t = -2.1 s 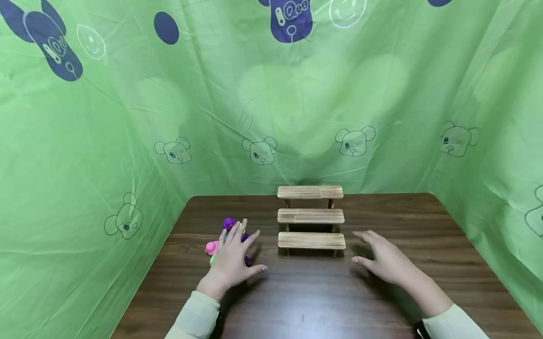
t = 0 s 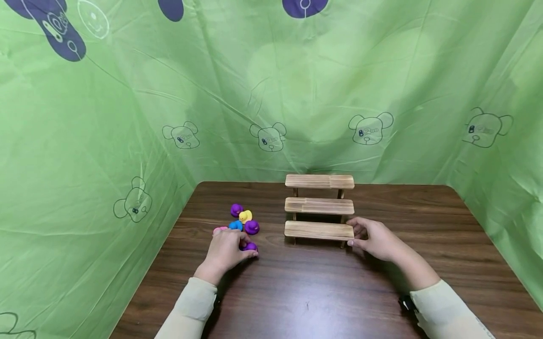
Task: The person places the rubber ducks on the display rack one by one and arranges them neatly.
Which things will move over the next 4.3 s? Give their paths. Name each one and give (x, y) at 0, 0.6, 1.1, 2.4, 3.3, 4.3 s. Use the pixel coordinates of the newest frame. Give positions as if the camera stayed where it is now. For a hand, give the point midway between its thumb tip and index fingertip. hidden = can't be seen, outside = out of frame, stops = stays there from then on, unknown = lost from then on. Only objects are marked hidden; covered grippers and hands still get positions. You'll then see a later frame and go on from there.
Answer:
purple rubber duck: (250, 249) (252, 246) (259, 229) (313, 179) (342, 178) (342, 177)
left hand: (251, 252) (251, 247) (258, 231) (313, 178) (343, 174) (337, 174)

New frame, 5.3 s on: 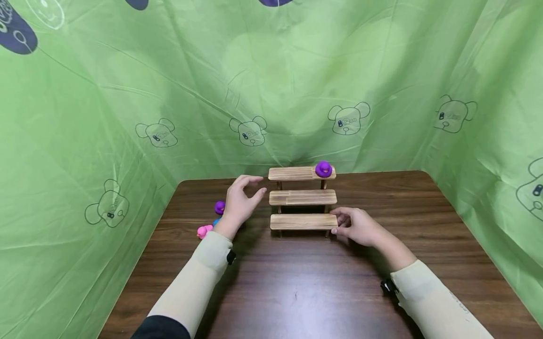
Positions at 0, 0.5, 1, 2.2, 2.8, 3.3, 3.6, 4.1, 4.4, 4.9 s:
purple rubber duck: (238, 223) (238, 223) (238, 223) (238, 223) (239, 220) (239, 211) (239, 205) (243, 195) (248, 188) (257, 179)
left hand: (261, 183) (242, 200) (236, 214) (237, 222) (237, 219) (236, 212) (237, 206) (242, 195) (246, 188) (255, 179)

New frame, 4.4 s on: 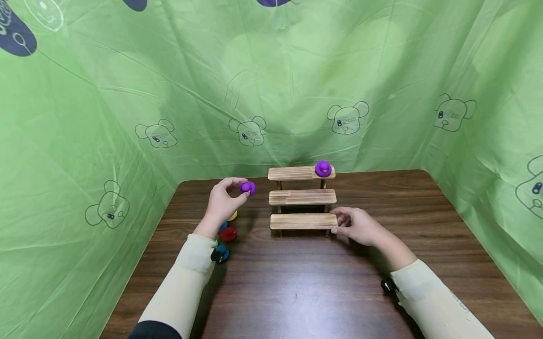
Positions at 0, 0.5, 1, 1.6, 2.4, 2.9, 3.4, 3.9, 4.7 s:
purple rubber duck: (248, 188) (257, 179) (269, 172) (280, 170) (294, 169) (298, 169) stops
left hand: (246, 188) (255, 179) (267, 171) (279, 168) (294, 167) (299, 167) stops

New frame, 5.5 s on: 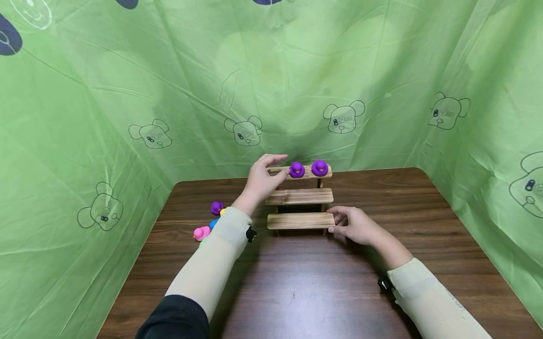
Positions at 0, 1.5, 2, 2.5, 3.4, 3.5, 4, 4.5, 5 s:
left hand: (287, 163) (239, 178) (225, 187) (214, 196) (216, 203) stops

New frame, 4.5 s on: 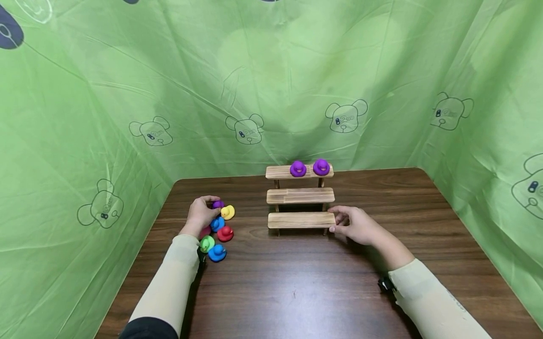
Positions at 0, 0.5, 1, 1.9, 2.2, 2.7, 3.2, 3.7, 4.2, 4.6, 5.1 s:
purple rubber duck: (218, 205) (218, 205) (217, 203) (226, 187) (229, 182) (239, 178) (249, 174) (257, 170) (268, 169) (274, 169) (277, 168)
left hand: (217, 206) (215, 204) (215, 201) (224, 186) (228, 181) (236, 175) (247, 171) (256, 168) (266, 166) (273, 165) (277, 165)

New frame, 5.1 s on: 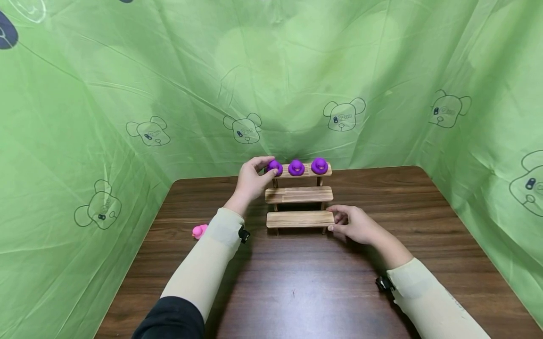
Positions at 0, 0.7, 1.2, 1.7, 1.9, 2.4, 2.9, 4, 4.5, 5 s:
left hand: (275, 164) (276, 165) (274, 164) (264, 166) (255, 167) (239, 179) (225, 193) (225, 210) stops

